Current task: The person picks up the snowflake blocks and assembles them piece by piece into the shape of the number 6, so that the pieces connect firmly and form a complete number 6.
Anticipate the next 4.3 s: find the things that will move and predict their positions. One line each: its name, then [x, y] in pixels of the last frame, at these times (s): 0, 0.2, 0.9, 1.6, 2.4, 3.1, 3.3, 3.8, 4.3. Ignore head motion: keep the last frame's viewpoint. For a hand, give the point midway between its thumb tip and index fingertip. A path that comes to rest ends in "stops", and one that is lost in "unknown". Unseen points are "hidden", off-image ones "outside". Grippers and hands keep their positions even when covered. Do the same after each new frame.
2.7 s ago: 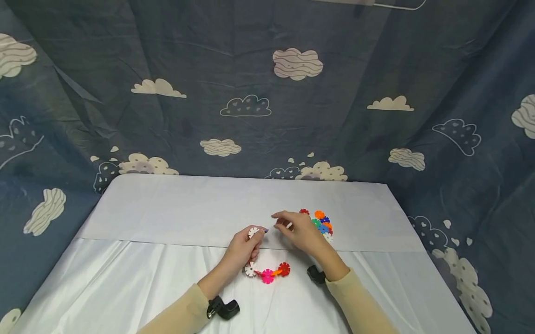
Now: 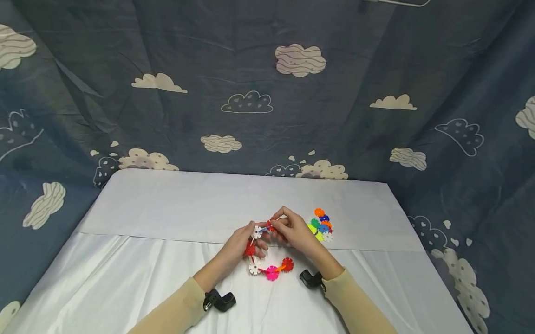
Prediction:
red snowflake block: [270, 225] [267, 227] [257, 221] [252, 223] [254, 225] stops
orange snowflake block: [319, 212] [319, 212] [319, 212] [319, 212] [319, 212] [283, 212] [268, 219] [265, 222] [263, 225]
right hand: [278, 221] [276, 222] [299, 246] [295, 239] [327, 206] [292, 214] [277, 221] [275, 223] [271, 225]

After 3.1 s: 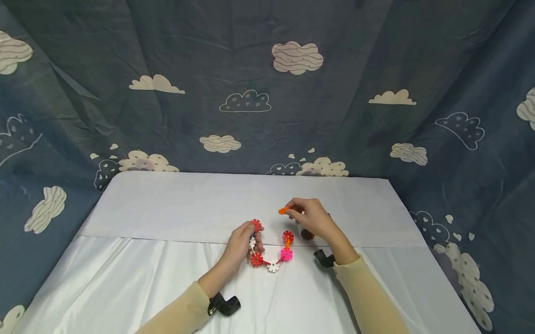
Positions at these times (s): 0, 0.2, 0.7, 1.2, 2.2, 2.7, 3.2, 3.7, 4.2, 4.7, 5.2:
orange snowflake block: [283, 211] [268, 218] [266, 221] [263, 224] [263, 224] [263, 224] [262, 224] [263, 224] [263, 226] hidden hidden
yellow snowflake block: [313, 226] [313, 226] [313, 226] [313, 226] [313, 226] [313, 231] [312, 225] [308, 209] [270, 219] [267, 223] [265, 223]
right hand: [293, 212] [278, 220] [275, 222] [272, 223] [320, 222] [319, 222] [318, 231] [312, 211] [280, 221] [277, 223] [276, 223]

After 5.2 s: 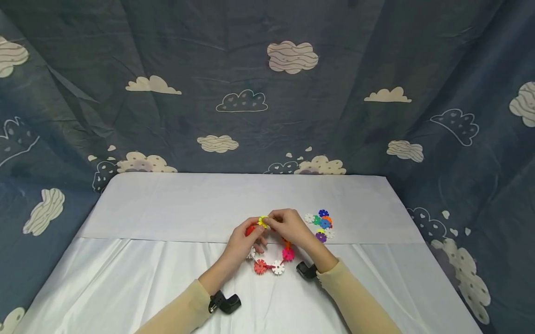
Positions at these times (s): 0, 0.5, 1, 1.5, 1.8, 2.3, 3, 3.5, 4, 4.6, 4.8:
green snowflake block: [317, 220] [315, 221] [314, 221] [312, 219] [282, 219] [273, 221] [271, 223] [269, 223] [267, 225] stops
right hand: [274, 222] [318, 219] [319, 219] [319, 217] [294, 221] [285, 224] [281, 225] [280, 224] [277, 226] [294, 211] [325, 206]

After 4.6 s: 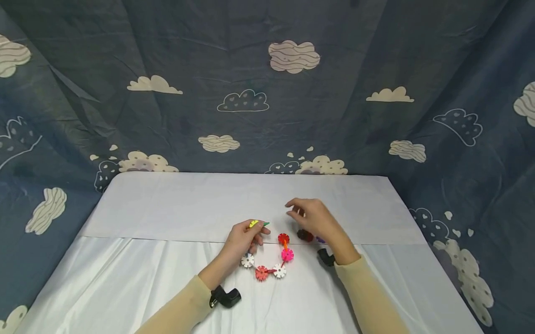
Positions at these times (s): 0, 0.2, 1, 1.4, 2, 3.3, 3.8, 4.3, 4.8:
dark blue snowflake block: [324, 213] [324, 213] [324, 211] [285, 216] [271, 222] [268, 223] stops
orange snowflake block: [328, 221] [328, 221] [328, 221] [328, 221] [328, 221] hidden [325, 224] [324, 222] [296, 218]
right hand: [295, 211] [326, 206] [332, 208] [295, 215] [282, 224] [305, 211] [332, 222] [330, 223] [308, 222]

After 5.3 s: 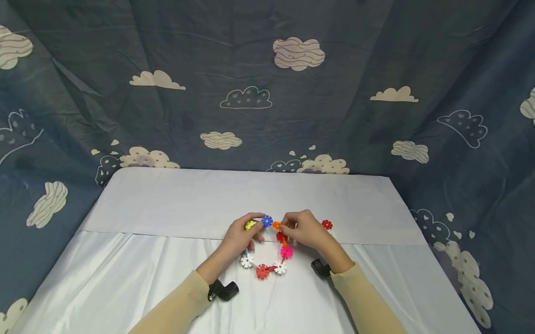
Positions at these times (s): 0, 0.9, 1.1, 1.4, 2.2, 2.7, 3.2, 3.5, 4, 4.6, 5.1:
multicolored snowflake block chain: [268, 257] [268, 256] [267, 255] [268, 255] [265, 256] [264, 255] [263, 252] [262, 253] [260, 254] [258, 245] [259, 241]
red snowflake block: hidden hidden hidden hidden [243, 246] [242, 247] [240, 246] [240, 246] [239, 249] [238, 234] [241, 230]
left hand: [272, 219] [272, 219] [271, 219] [271, 218] [276, 221] [275, 221] [274, 221] [273, 221] [273, 222] [259, 209] [257, 210]

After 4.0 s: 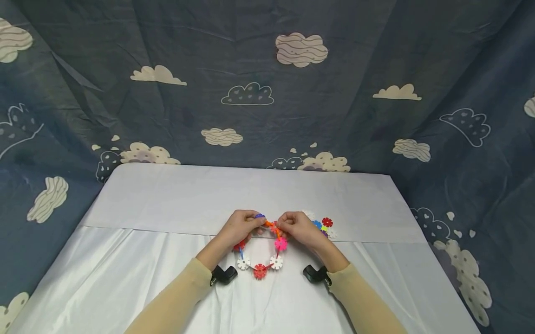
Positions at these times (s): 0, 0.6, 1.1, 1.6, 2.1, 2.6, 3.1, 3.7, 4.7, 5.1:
multicolored snowflake block chain: [261, 251] [258, 242] [259, 238] [259, 239] [269, 243] [271, 244] [267, 245] [265, 255] stops
red snowflake block: [239, 246] [238, 231] [242, 227] [242, 227] [248, 240] [250, 245] [245, 243] [244, 246] [245, 238] [245, 238]
orange snowflake block: hidden [243, 225] [245, 219] [244, 221] [250, 232] [250, 236] hidden hidden [249, 232] [249, 232]
yellow snowflake block: hidden [248, 217] [250, 212] [249, 213] [254, 222] [254, 227] [251, 229] [254, 234] [255, 224] [254, 224]
green snowflake block: hidden [256, 214] [258, 210] [257, 210] [259, 217] [258, 221] hidden hidden [263, 223] [263, 222]
dark blue snowflake block: [260, 216] [264, 212] [266, 209] [265, 209] [266, 213] [264, 215] [263, 215] [269, 224] stops
orange snowflake block: [268, 225] [272, 217] [273, 216] [272, 216] [275, 215] [274, 217] [273, 219] hidden hidden hidden
left hand: [273, 220] [259, 206] [257, 207] [262, 203] [269, 212] [269, 213] [271, 218] [275, 222] [265, 203] [260, 207]
right hand: [284, 225] [286, 222] [287, 220] [286, 220] [289, 215] [288, 215] [286, 219] [278, 228] stops

